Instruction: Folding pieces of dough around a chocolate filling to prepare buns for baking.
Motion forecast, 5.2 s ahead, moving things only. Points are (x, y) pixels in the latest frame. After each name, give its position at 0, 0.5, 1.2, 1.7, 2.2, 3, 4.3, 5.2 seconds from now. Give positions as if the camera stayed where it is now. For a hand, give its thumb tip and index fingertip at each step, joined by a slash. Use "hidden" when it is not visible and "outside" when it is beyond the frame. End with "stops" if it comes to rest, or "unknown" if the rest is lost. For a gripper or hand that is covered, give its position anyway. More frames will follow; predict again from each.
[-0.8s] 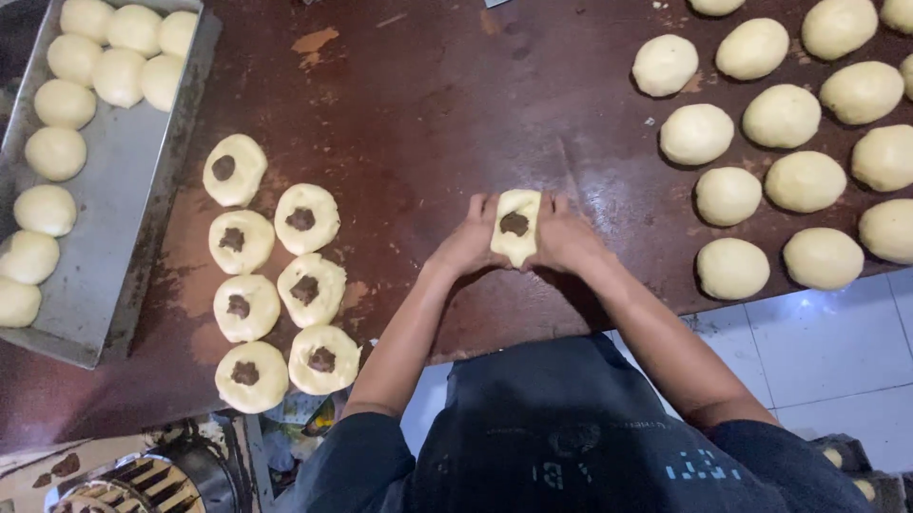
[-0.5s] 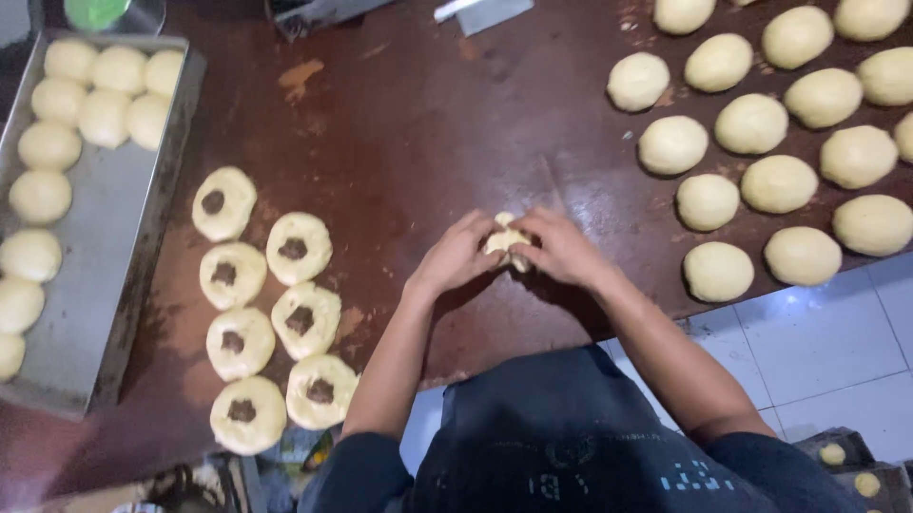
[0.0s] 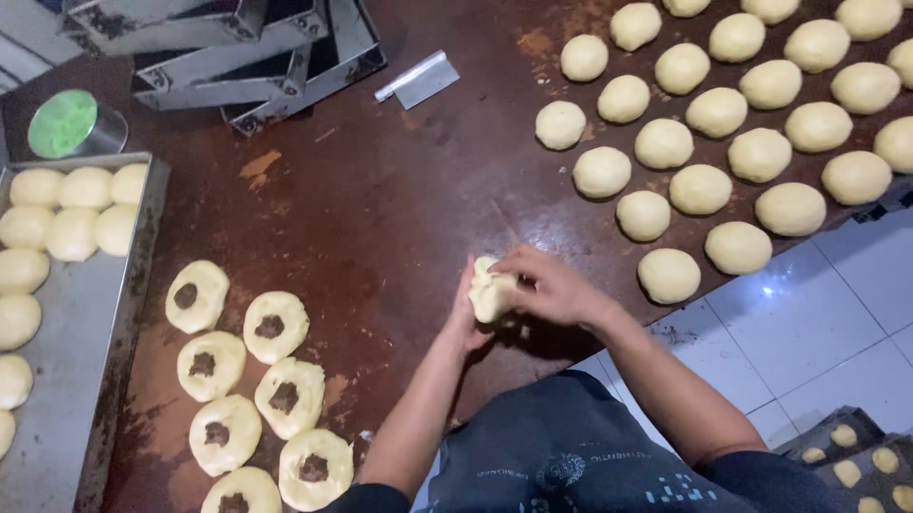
chocolate-filled dough bun: (492, 291) (499, 276) (492, 271) (502, 271) (495, 273) (498, 292) (537, 249) (533, 71)
left hand: (464, 260)/(503, 264) (479, 258)/(509, 251) (490, 261)/(499, 246) (482, 249)/(504, 234) (438, 252)/(480, 224) (463, 261)/(504, 261) (503, 258)/(493, 228) (540, 68)/(491, 43)
right hand: (505, 294)/(499, 270) (510, 279)/(509, 252) (498, 279)/(509, 239) (498, 281)/(500, 247) (508, 273)/(507, 260) (500, 286)/(499, 273) (535, 257)/(546, 219) (701, 236)/(724, 195)

